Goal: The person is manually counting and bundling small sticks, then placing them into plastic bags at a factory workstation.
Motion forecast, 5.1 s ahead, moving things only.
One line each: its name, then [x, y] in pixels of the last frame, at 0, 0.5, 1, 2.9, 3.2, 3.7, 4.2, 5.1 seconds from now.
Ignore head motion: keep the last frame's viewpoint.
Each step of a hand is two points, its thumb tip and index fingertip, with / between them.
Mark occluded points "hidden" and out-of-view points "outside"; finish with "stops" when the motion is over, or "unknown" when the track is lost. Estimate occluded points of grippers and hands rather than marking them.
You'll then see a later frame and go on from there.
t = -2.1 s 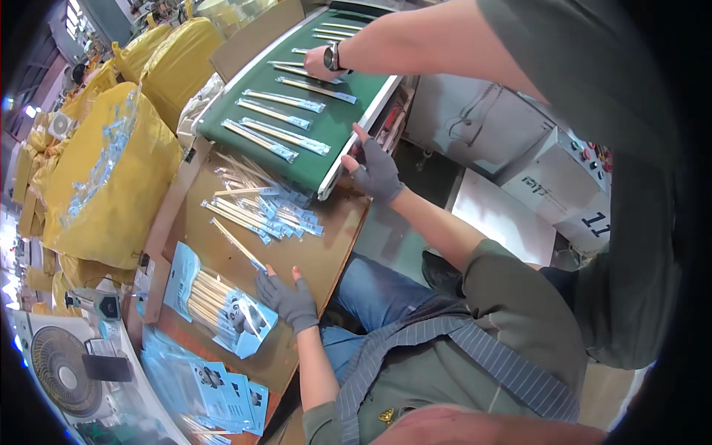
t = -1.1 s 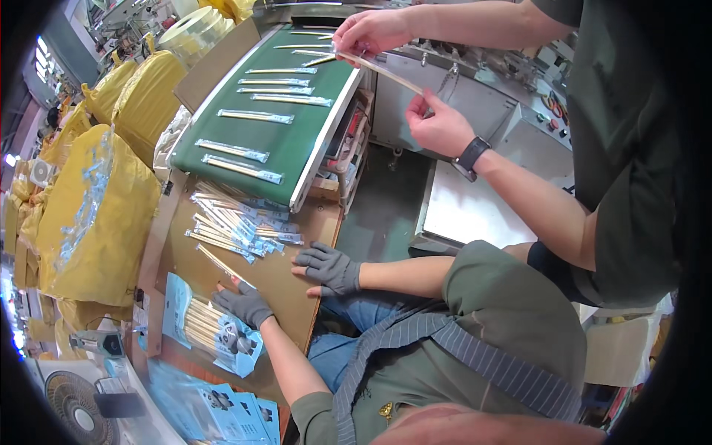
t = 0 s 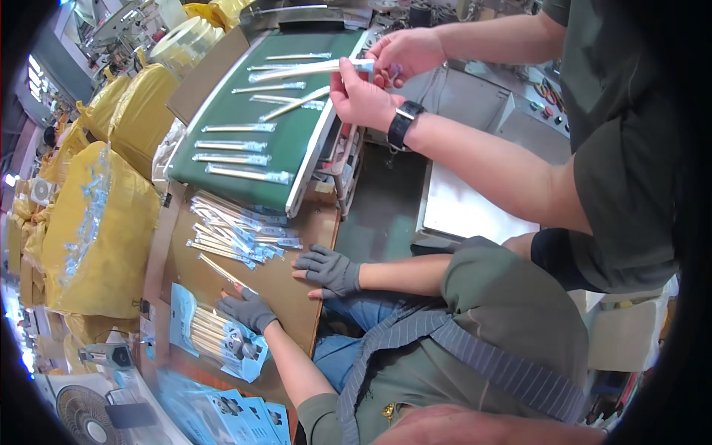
filled blue panda bag of chopsticks: [217, 334] [217, 334] [217, 334] [217, 334] [217, 334] [217, 334] [217, 334] [226, 414]
bundle of wrapped chopsticks: [239, 231] [239, 231] [239, 231] [231, 249] [222, 275] [217, 281] [270, 320] [351, 341]
left hand: [235, 286]/[222, 295] [236, 286]/[222, 295] [238, 282]/[224, 290] [194, 255]/[209, 241] [196, 263]/[201, 256] [243, 279]/[217, 264] [292, 314]/[263, 291] [223, 437]/[227, 422]
right hand: [313, 295]/[298, 273] [312, 295]/[297, 273] [304, 232]/[292, 221] [204, 242]/[225, 222] [197, 262]/[203, 265] [224, 299]/[188, 257] [246, 327]/[217, 293] [284, 329]/[289, 330]

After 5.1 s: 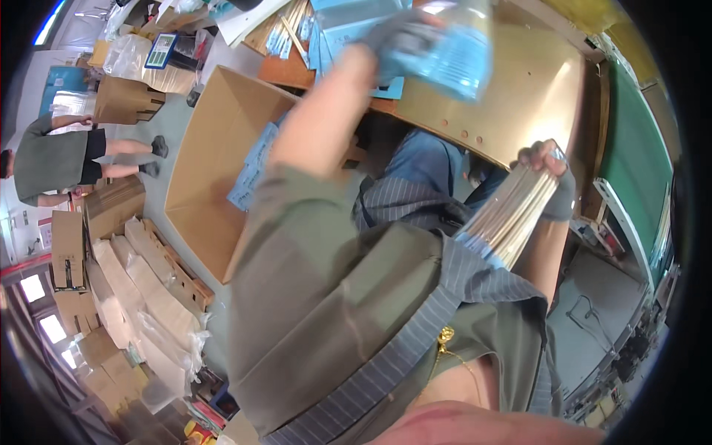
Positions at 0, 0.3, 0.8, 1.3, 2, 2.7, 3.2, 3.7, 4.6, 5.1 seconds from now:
filled blue panda bag of chopsticks: [451, 39] [231, 126] [201, 134] [264, 159] hidden hidden hidden hidden hidden hidden
bundle of wrapped chopsticks: [513, 211] [490, 200] [470, 209] [458, 188] [492, 201] [460, 180] [448, 176] [469, 207] [553, 80] [521, 68]
blue panda plastic bag: hidden hidden hidden [352, 35] [386, 21] [486, 74] [503, 87] [523, 171] [555, 83] [586, 113]
blue panda plastic bag: hidden hidden hidden hidden hidden hidden [505, 104] [505, 104] [505, 104] [458, 104]
left hand: [398, 20]/[426, 33] [208, 108]/[223, 103] [178, 113]/[194, 109] [255, 119]/[252, 128] [361, 60]/[356, 54] [450, 85]/[447, 60] [490, 124]/[487, 111] [465, 197]/[468, 185] outside [480, 124]/[488, 98]
right hand: [551, 152]/[540, 152] [518, 129]/[506, 126] [497, 128]/[476, 91] [478, 119]/[460, 97] [510, 142]/[493, 119] [487, 122]/[477, 94] [477, 121]/[472, 108] [477, 214]/[472, 210] unknown

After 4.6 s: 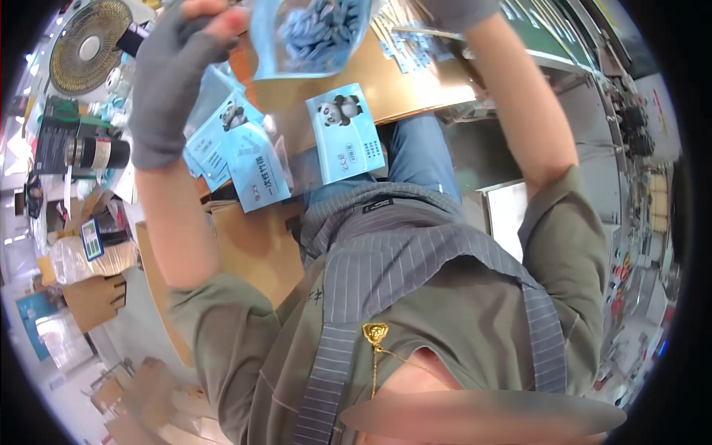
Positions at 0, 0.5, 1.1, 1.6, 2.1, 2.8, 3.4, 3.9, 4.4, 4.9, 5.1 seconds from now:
bundle of wrapped chopsticks: [319, 31] [286, 52] [246, 82] [197, 296] hidden hidden hidden hidden hidden hidden hidden
blue panda plastic bag: [311, 33] [344, 25] [213, 115] [191, 303] hidden hidden hidden hidden hidden hidden hidden
blue panda plastic bag: [303, 150] [316, 110] [308, 96] [301, 85] [301, 85] [289, 80] [281, 81] stops
bundle of wrapped chopsticks: [417, 33] [417, 33] [417, 33] [417, 33] [417, 33] [417, 33] [397, 25] [369, 25] [371, 33] [371, 27] [379, 15]
left hand: [234, 6]/[230, 17] [342, 109]/[333, 85] [201, 130]/[227, 123] [194, 327]/[199, 316] [157, 285]/[146, 290] [345, 137]/[325, 106] [395, 24]/[362, 18] [330, 34]/[317, 33] [336, 49]/[317, 35] [343, 49]/[322, 35] [344, 45]/[323, 33]
right hand: outside outside [236, 208]/[203, 212] [337, 82]/[312, 62] [429, 74]/[425, 66] [495, 118]/[492, 114] [415, 38]/[416, 26] [387, 39]/[386, 40] [540, 15]/[555, 17] outside [418, 12]/outside

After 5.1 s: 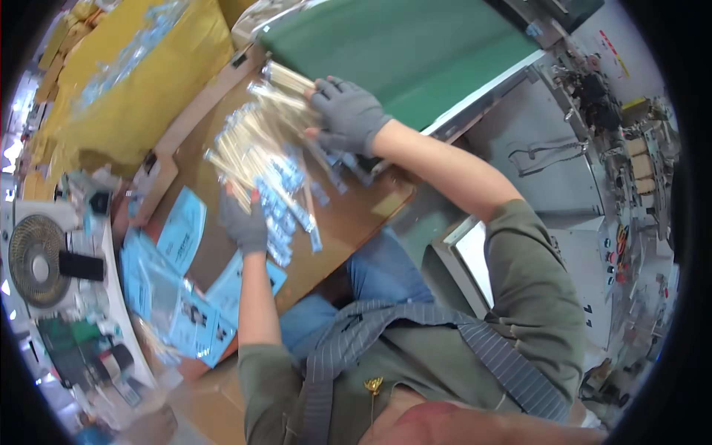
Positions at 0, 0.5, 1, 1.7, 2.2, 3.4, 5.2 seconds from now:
blue panda plastic bag: [217, 261] [217, 261] [217, 261] [217, 261] [217, 261] [227, 255] [234, 304]
bundle of wrapped chopsticks: [267, 167] [260, 192] [206, 202] [243, 210] [317, 357] [327, 361] hidden
left hand: [254, 193]/[228, 185] [231, 157]/[252, 160] [243, 218]/[233, 184] [293, 223]/[272, 185] [313, 317]/[285, 289] [280, 321]/[275, 317] [189, 326]/[221, 317]
right hand: [310, 130]/[312, 88] [241, 179]/[269, 155] [230, 206]/[218, 170] [256, 241]/[237, 159] [304, 276]/[300, 285] [282, 291]/[280, 295] [217, 417]/[200, 407]

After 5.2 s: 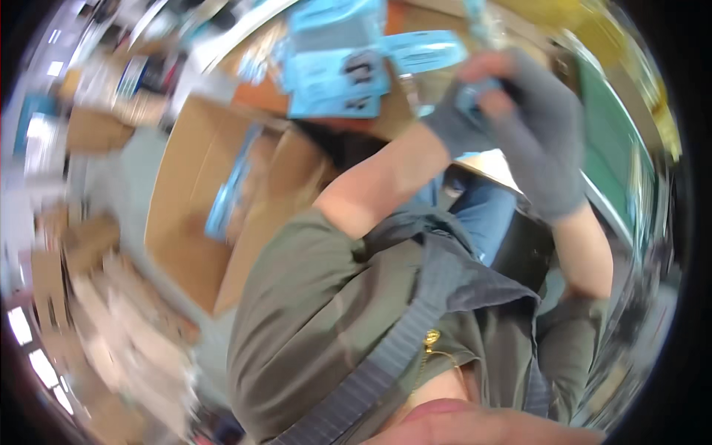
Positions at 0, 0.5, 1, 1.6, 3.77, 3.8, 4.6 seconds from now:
blue panda plastic bag: [476, 95] [207, 199] hidden hidden hidden hidden hidden
blue panda plastic bag: [434, 83] [434, 83] [434, 83] [442, 93] [422, 65] stops
bundle of wrapped chopsticks: hidden hidden [626, 152] [626, 152] [576, 111] [564, 105] [536, 86]
left hand: [455, 54]/[487, 84] [200, 191]/[209, 194] [186, 142]/[184, 138] [450, 140]/[456, 130] [498, 99]/[490, 82] [498, 97]/[490, 80] [504, 91]/[489, 65]
right hand: [491, 92]/[475, 70] [496, 90]/[485, 71] [496, 165]/[498, 155] [603, 209]/[603, 209] [574, 117]/[580, 117] [557, 104]/[566, 105] [501, 141]/[536, 130]

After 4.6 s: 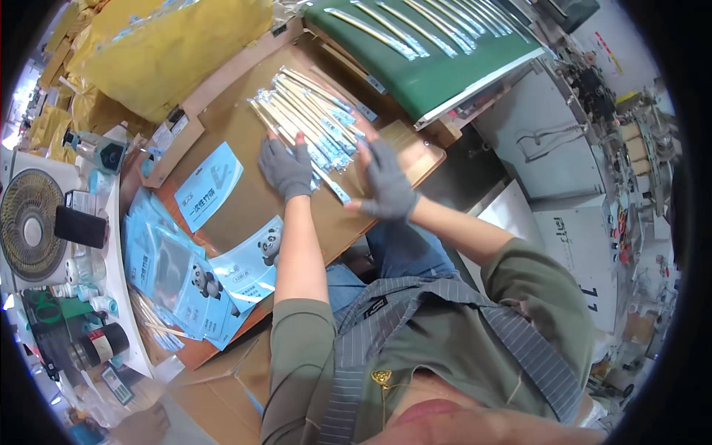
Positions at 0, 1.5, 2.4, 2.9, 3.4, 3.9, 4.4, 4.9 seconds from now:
bundle of wrapped chopsticks: [309, 122] [331, 122] [319, 125] [316, 125] [313, 128] [314, 125] [329, 116] [314, 123]
left hand: [302, 137]/[269, 132] [296, 145]/[270, 136] [293, 149]/[269, 139] [290, 149]/[268, 139] [289, 155]/[268, 143] [291, 158]/[271, 144] [288, 156]/[270, 144] [266, 111]/[284, 109]
right hand: [347, 194]/[358, 139] [363, 195]/[376, 157] [466, 50]/[473, 48] [437, 43]/[459, 32] [494, 49]/[515, 41] [459, 7]/[478, 10] [341, 77]/[352, 52] [280, 120]/[306, 101]

